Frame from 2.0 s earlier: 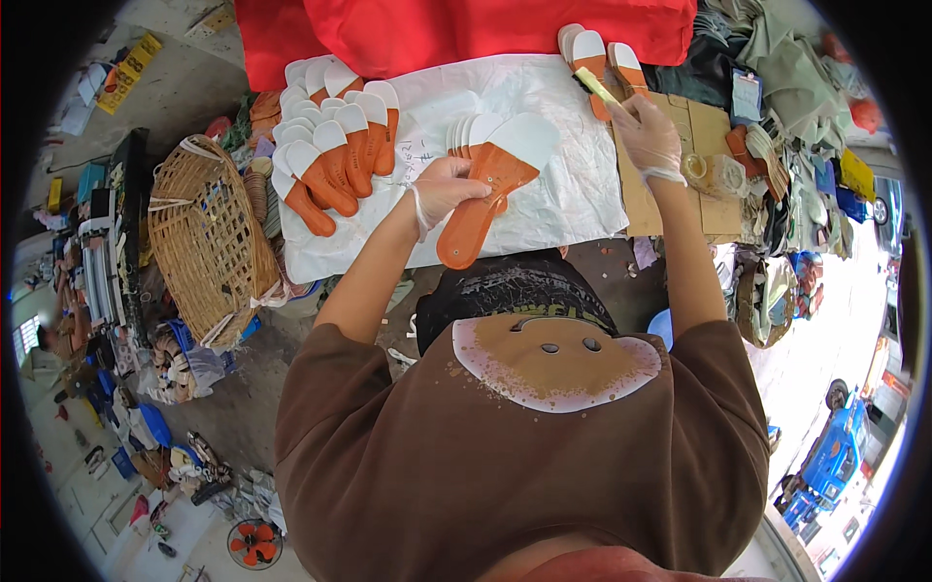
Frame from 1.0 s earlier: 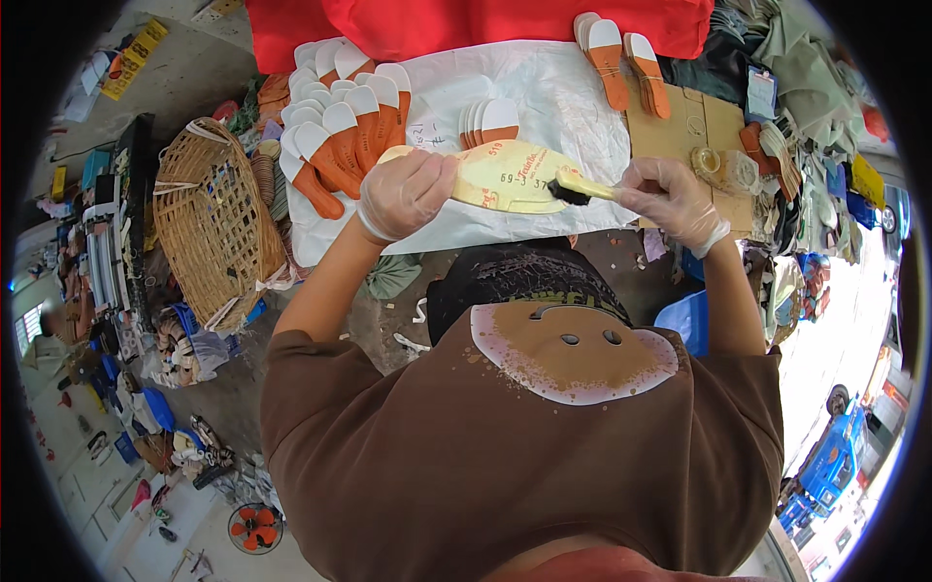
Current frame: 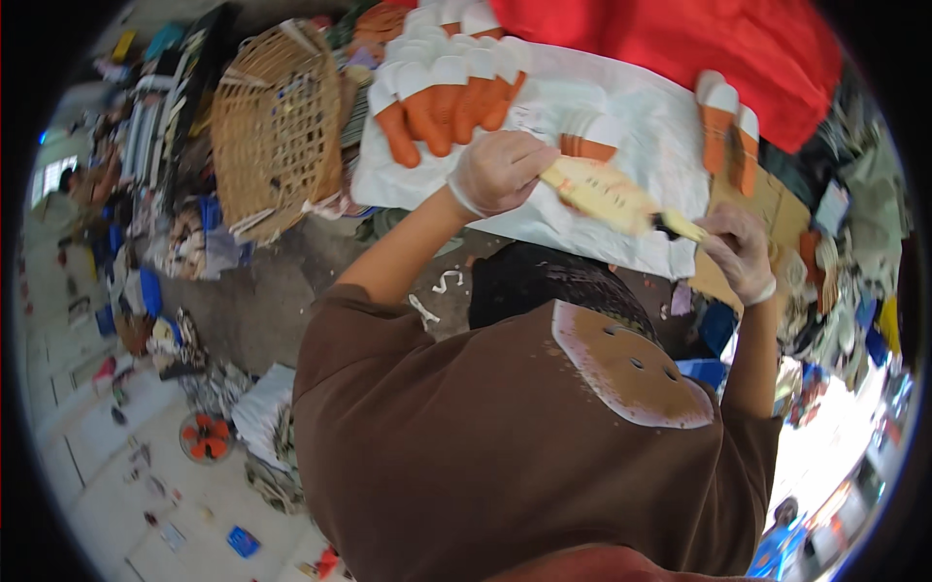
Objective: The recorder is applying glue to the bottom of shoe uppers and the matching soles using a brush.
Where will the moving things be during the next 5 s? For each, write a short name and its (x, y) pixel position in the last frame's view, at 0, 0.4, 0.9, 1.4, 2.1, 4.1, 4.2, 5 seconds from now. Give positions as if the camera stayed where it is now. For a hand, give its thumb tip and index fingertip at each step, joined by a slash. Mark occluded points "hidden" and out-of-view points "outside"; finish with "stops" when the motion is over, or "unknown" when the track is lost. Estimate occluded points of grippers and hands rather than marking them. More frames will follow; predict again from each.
small wooden brush with black bristles: (681, 227) (691, 161) (681, 164) (721, 197) (758, 280) (783, 266) (776, 288) (769, 262)
orange insole with white toe: (590, 189) (382, 151) (393, 132) stops
orange insole with white toe: (599, 144) (599, 144) (599, 144) (599, 144) (606, 170) (788, 263) (790, 256) (839, 257)
left hand: (534, 168)/(547, 152) (390, 154)/(384, 152) (395, 140)/(382, 140) (471, 126)/(440, 103) (599, 140)/(611, 118) (796, 197)/(784, 186) (795, 181)/(786, 175) (791, 257)/(798, 242)
right hand: (700, 238)/(699, 225) (707, 189)/(699, 193) (695, 188)/(698, 197) (730, 221)/(730, 232) (757, 290)/(750, 298) (790, 281)/(791, 273) (786, 298)/(785, 290) (773, 282)/(772, 277)

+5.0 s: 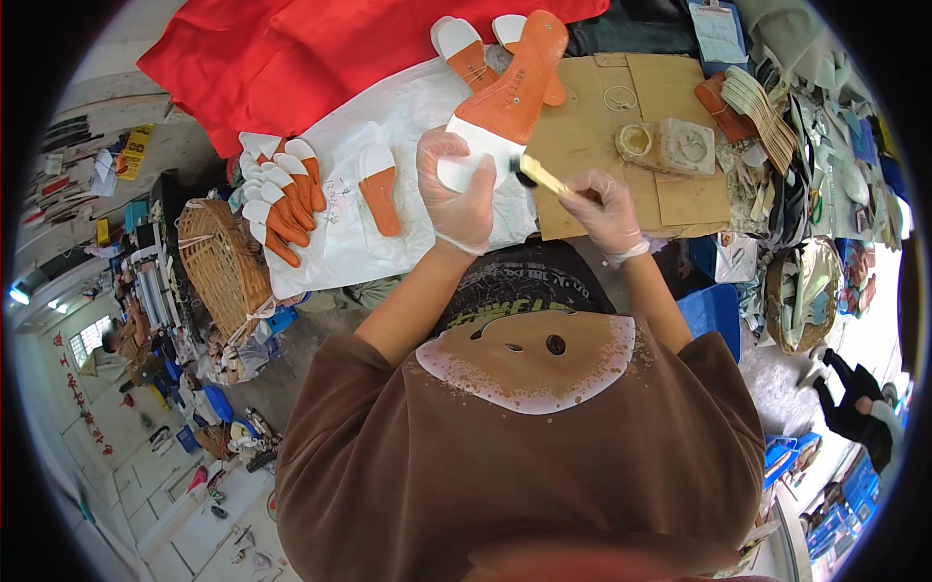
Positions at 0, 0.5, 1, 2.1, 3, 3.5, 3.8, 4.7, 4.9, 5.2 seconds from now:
small wooden brush with black bristles: (540, 176) (563, 115) (509, 101) (512, 155) (481, 48) (497, 52) (497, 105) (523, 123) (524, 107) (553, 78)
orange insole with white toe: (504, 106) (439, 94) (461, 178) (459, 123) (462, 125) (476, 166) (471, 184) (452, 192) (453, 193) (451, 178)
left hand: (494, 166)/(460, 149) (461, 102)/(456, 96) (425, 93)/(443, 86) (455, 165)/(431, 153) (438, 142)/(417, 128) (480, 174)/(483, 169) (474, 188)/(477, 183) (450, 197)/(457, 196) (453, 207)/(456, 203) (434, 203)/(423, 201)
right hand: (565, 194)/(568, 188) (588, 136)/(580, 147) (530, 121)/(534, 116) (535, 172)/(543, 160) (478, 96)/(490, 71) (502, 87)/(523, 73) (520, 124)/(535, 114) (548, 150)/(559, 138) (556, 135)/(568, 125) (568, 108)/(578, 111)

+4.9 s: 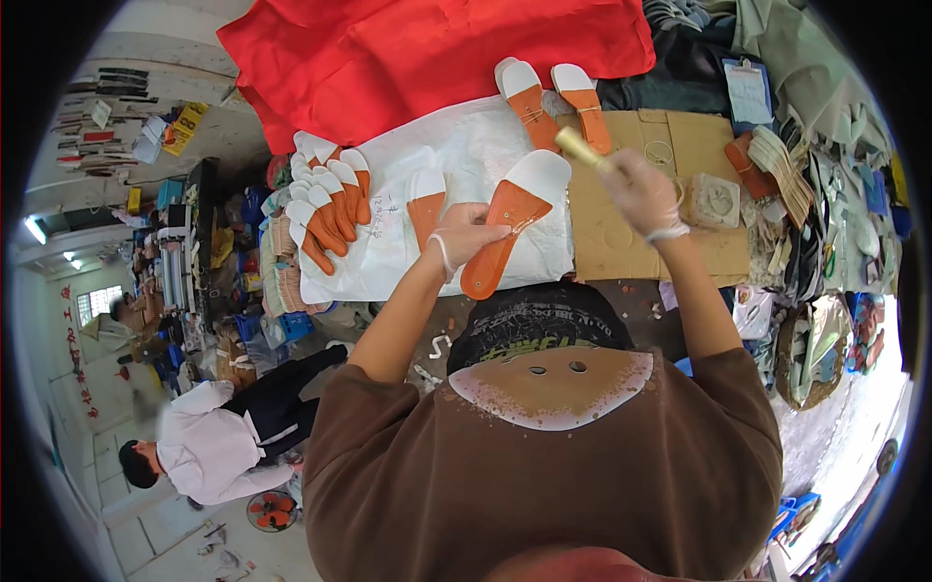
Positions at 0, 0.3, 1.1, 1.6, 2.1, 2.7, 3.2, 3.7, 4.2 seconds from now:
small wooden brush with black bristles: (581, 150) (609, 127) (551, 203) (530, 209) (614, 152) (521, 137) (460, 152) (488, 160) (593, 208)
orange insole with white toe: (513, 217) (511, 203) (461, 209) (498, 260) (448, 193) (327, 272) (325, 245) (314, 247) (306, 253)
left hand: (508, 231)/(509, 229) (489, 226)/(479, 223) (431, 219)/(437, 203) (442, 235)/(457, 221) (428, 217)/(421, 209) (332, 275)/(334, 276) (335, 249)/(335, 251) (325, 251)/(309, 265) (419, 218)/(401, 191)
right hand: (606, 178)/(617, 170) (620, 155)/(627, 159) (585, 223)/(593, 224) (569, 220)/(579, 221) (629, 178)/(622, 176) (530, 156)/(530, 160) (468, 176)/(475, 181) (495, 186)/(501, 191) (599, 233)/(597, 243)

